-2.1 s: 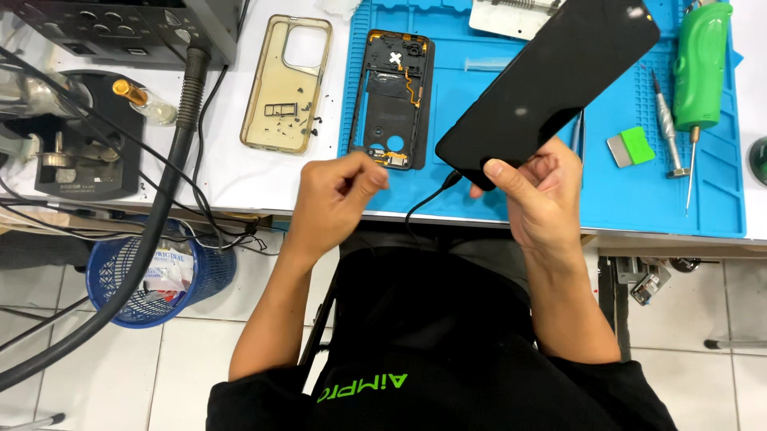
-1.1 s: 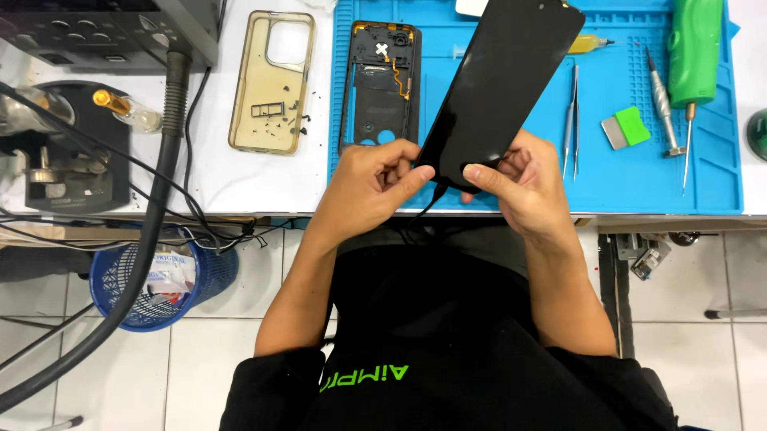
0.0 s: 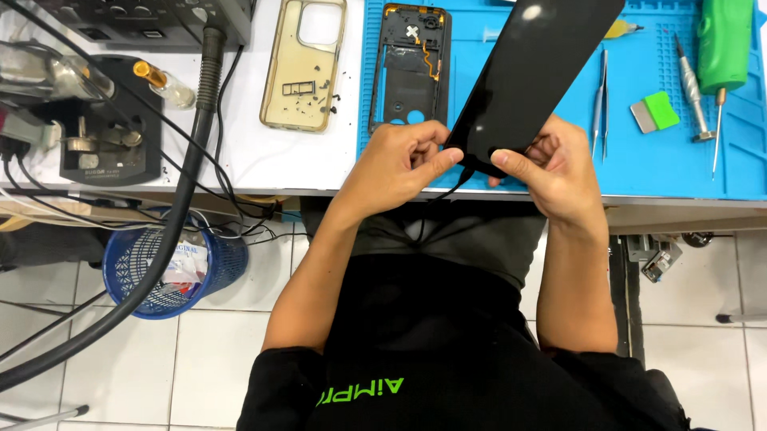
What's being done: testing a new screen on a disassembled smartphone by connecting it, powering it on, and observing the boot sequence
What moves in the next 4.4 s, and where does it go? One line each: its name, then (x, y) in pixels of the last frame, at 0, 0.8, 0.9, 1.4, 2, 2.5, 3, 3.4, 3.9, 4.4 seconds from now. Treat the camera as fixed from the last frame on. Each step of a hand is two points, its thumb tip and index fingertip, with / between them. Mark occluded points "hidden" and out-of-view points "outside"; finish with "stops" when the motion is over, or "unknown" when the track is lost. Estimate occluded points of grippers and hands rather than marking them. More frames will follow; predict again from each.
black smartphone with open back: (533, 74) (465, 91) (445, 103) (337, 135) (280, 112) (273, 128) (290, 123) (328, 98) (362, 98) (381, 115)
black charging cable: (455, 186) (412, 215) (395, 229) (335, 240) (268, 252) (270, 267) (279, 260) (266, 226) (277, 238) (302, 244)
left hand: (455, 153)/(449, 157) (410, 170)/(388, 182) (394, 183)/(363, 196) (293, 240)/(275, 241) outside outside outside (250, 235)/(272, 209) (299, 220)/(304, 221) (322, 226)/(328, 224)
right hand: (489, 156)/(499, 138) (444, 173)/(450, 155) (430, 189)/(436, 172) (355, 219)/(367, 202) (295, 205)/(309, 188) (287, 223)/(303, 212) (300, 213)/(315, 203) (313, 200)/(336, 189) (333, 197)/(354, 181) (355, 203)/(378, 195)

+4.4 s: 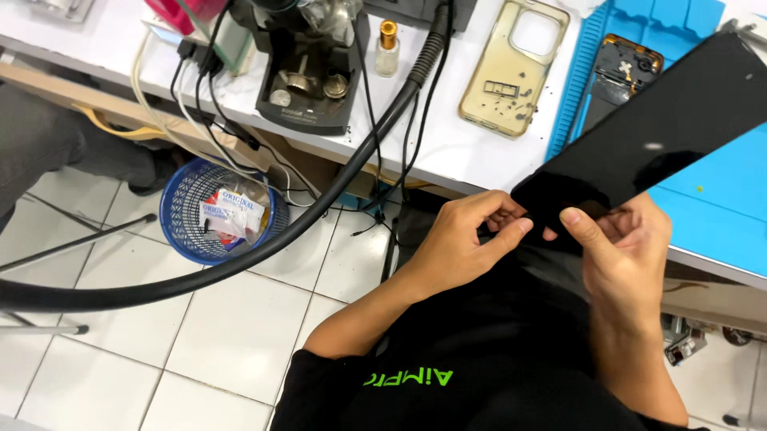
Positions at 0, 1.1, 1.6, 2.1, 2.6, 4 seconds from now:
black smartphone with open back: (647, 138) (638, 132) (634, 133) (635, 134) (637, 131) (627, 126)
right hand: (563, 212)/(582, 210) (558, 210)/(577, 204) (557, 214)/(573, 208) (556, 214)/(571, 208) (557, 210)/(575, 206) (551, 204)/(565, 193)

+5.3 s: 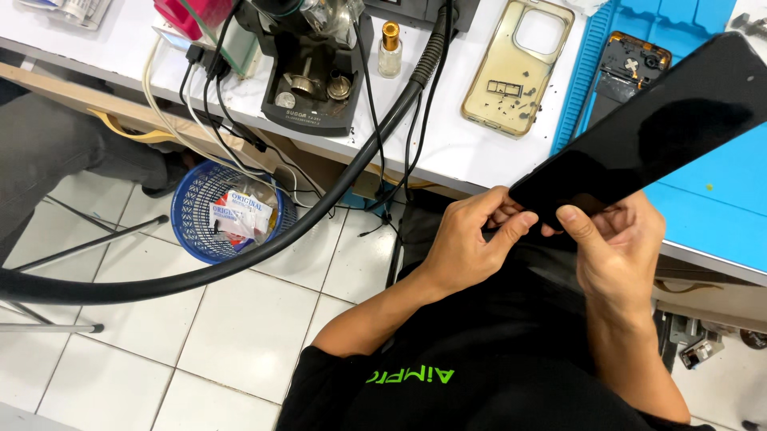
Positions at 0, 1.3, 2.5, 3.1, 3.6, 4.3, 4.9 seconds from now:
black smartphone with open back: (644, 134) (684, 194) (673, 358) (680, 366) (670, 372) (723, 387) (721, 392)
black charging cable: (491, 231) (503, 232) (563, 250) (569, 251) (575, 249) (579, 255) (584, 260)
left hand: (534, 218)/(512, 227) (555, 232)/(556, 220) (564, 248)/(562, 245) (568, 253)/(568, 244) (577, 254)/(579, 247) (582, 258)/(579, 247) (586, 261)/(585, 252)
right hand: (560, 208)/(578, 202) (589, 229)/(590, 210) (602, 285)/(599, 265) (606, 287)/(602, 270) (613, 286)/(606, 284) (641, 302)/(626, 290) (650, 307)/(637, 294)

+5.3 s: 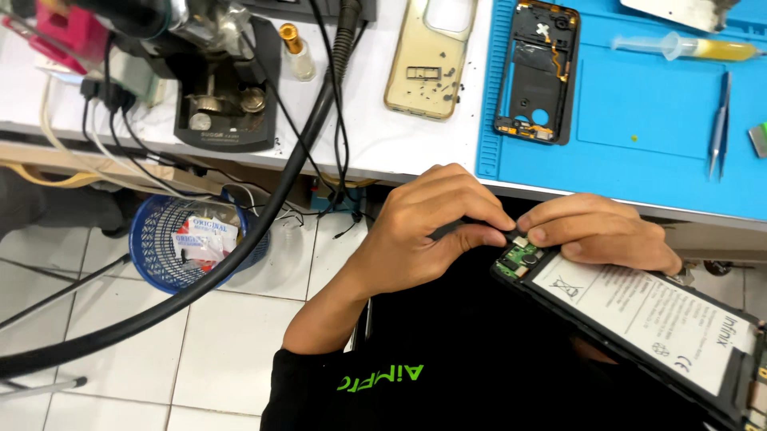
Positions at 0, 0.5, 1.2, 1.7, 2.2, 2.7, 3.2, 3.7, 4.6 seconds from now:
black smartphone with open back: (641, 321) (618, 250) (614, 231) (608, 203) (609, 198) (609, 187) (608, 181) (630, 120) (607, 97)
black charging cable: (508, 235) (470, 229) (486, 223) (474, 219) (472, 213) (472, 207) (468, 204) (459, 189) (449, 182)
left hand: (507, 235)/(508, 230) (497, 237)/(507, 218) (509, 223)/(515, 208) (511, 218)/(491, 210) (509, 212)/(488, 210) (504, 205)/(484, 205) (501, 201)/(481, 202) (496, 179)/(481, 179) (496, 161)/(481, 174)
right hand: (601, 281)/(570, 254) (588, 230)/(582, 219) (545, 222)/(582, 212) (537, 209)/(574, 178) (532, 209)/(557, 210) (528, 198)/(543, 206) (526, 200)/(580, 198) (511, 178)/(544, 158) (498, 168)/(522, 139)

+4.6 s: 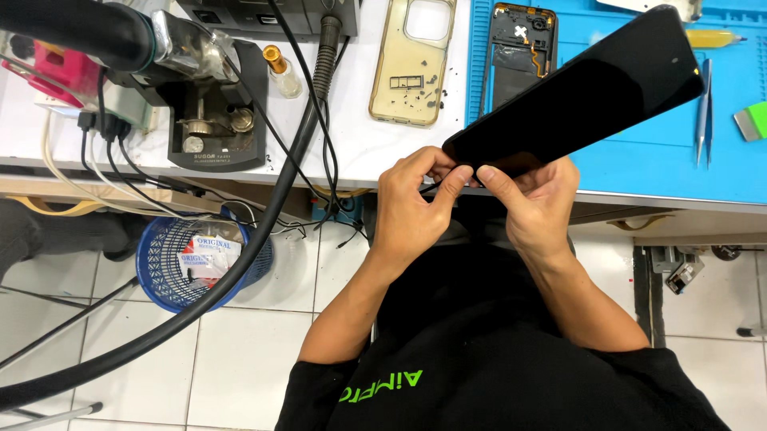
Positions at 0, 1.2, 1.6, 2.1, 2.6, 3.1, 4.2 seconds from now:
black smartphone with open back: (578, 96) (574, 97) (567, 99) stops

